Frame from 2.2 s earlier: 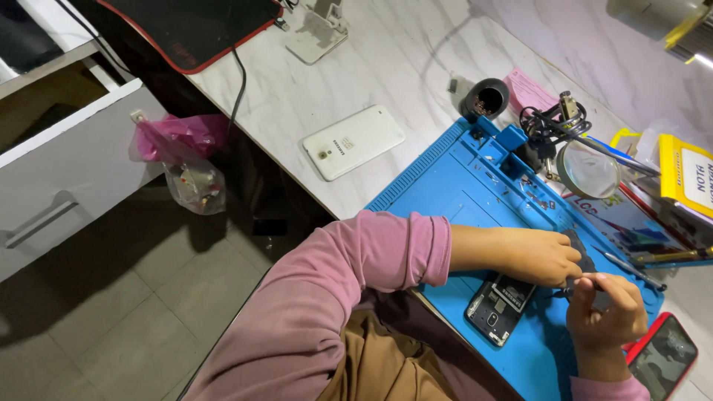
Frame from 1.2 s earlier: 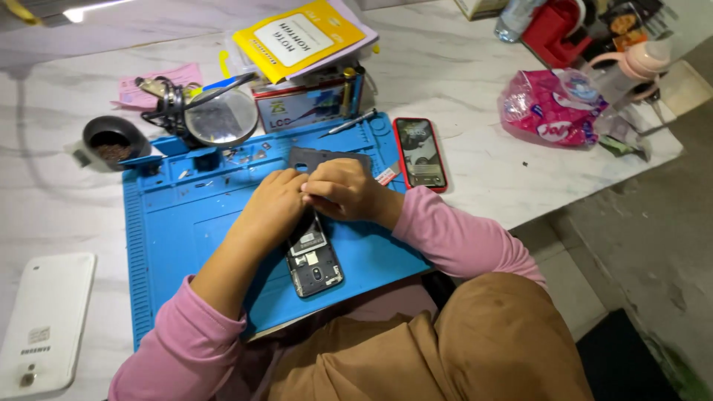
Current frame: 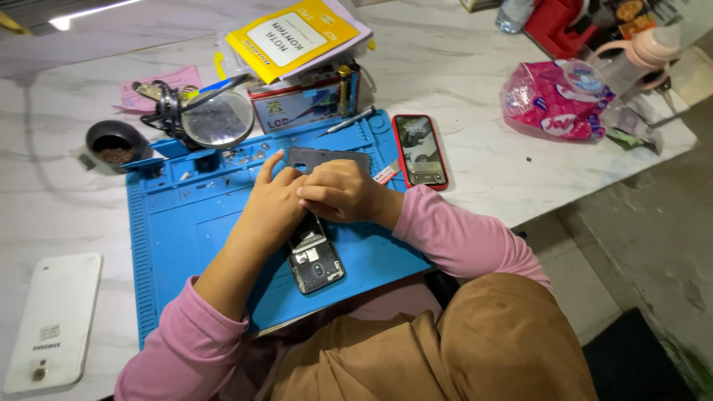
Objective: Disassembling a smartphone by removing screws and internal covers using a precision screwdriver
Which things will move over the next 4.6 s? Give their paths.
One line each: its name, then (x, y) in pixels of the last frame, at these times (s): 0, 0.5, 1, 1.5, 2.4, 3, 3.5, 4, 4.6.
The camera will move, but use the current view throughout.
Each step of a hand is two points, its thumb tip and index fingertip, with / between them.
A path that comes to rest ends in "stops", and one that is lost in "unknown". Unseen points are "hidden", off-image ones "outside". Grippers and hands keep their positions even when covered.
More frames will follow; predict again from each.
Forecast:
right hand: (304, 205)/(296, 195) (298, 203)/(291, 193) (297, 201)/(290, 192) (294, 197)/(290, 191) (301, 197)/(296, 185) (305, 192)/(306, 180) (306, 190)/(308, 180) (295, 191)/(292, 181) (299, 194)/(291, 185)

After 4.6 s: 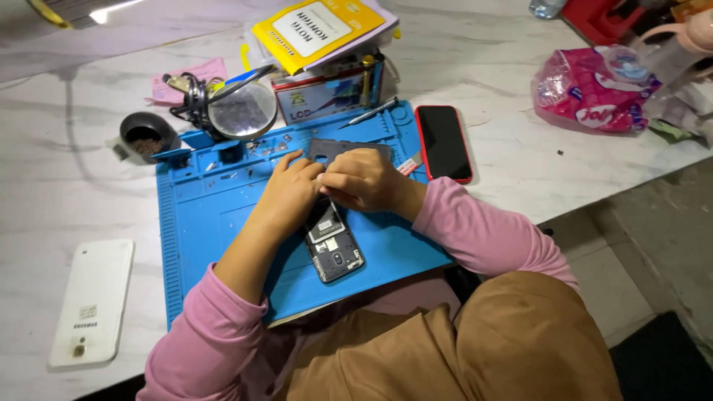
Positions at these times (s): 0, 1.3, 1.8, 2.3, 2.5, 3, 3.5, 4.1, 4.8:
left hand: (327, 186)/(322, 185) (324, 180)/(318, 183) (325, 182)/(318, 186) (324, 182)/(318, 185) (330, 185)/(322, 185) (330, 183)/(322, 185) (321, 174)/(316, 177) (331, 178)/(324, 182) (264, 196)/(266, 194)
right hand: (323, 190)/(315, 182) (321, 185)/(313, 178) (321, 186)/(313, 179) (322, 187)/(313, 179) (321, 186)/(313, 179) (319, 186)/(313, 179) (320, 186)/(312, 178) (318, 185)/(313, 178) (319, 178)/(309, 168)

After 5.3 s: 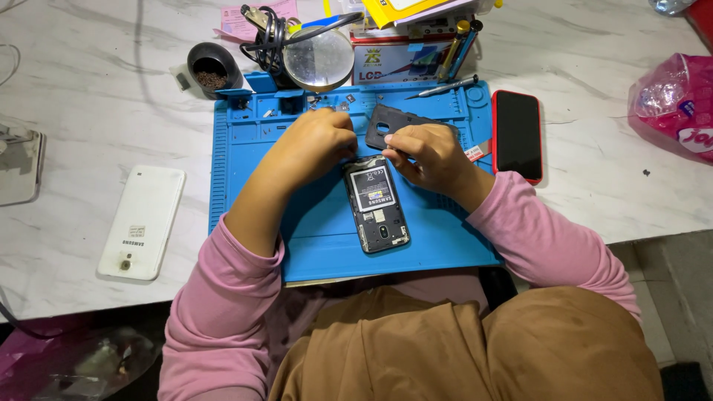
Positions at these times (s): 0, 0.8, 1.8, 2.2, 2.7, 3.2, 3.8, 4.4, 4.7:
left hand: (353, 155)/(348, 150) (364, 155)/(354, 153) (361, 142)/(356, 146) (365, 150)/(359, 157) stops

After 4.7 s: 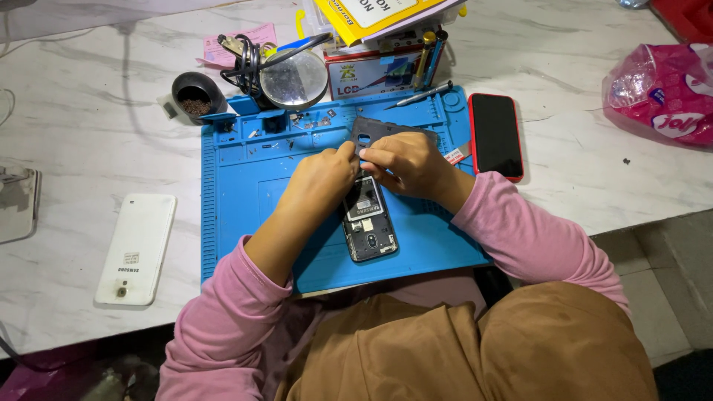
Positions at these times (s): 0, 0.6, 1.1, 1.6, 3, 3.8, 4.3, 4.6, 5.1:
left hand: (353, 163)/(346, 169) (340, 162)/(340, 173) (349, 164)/(342, 172) (348, 164)/(342, 170) (344, 162)/(342, 168) (341, 161)/(338, 164) (342, 162)/(340, 166) (339, 161)/(338, 168) (336, 163)/(338, 167)

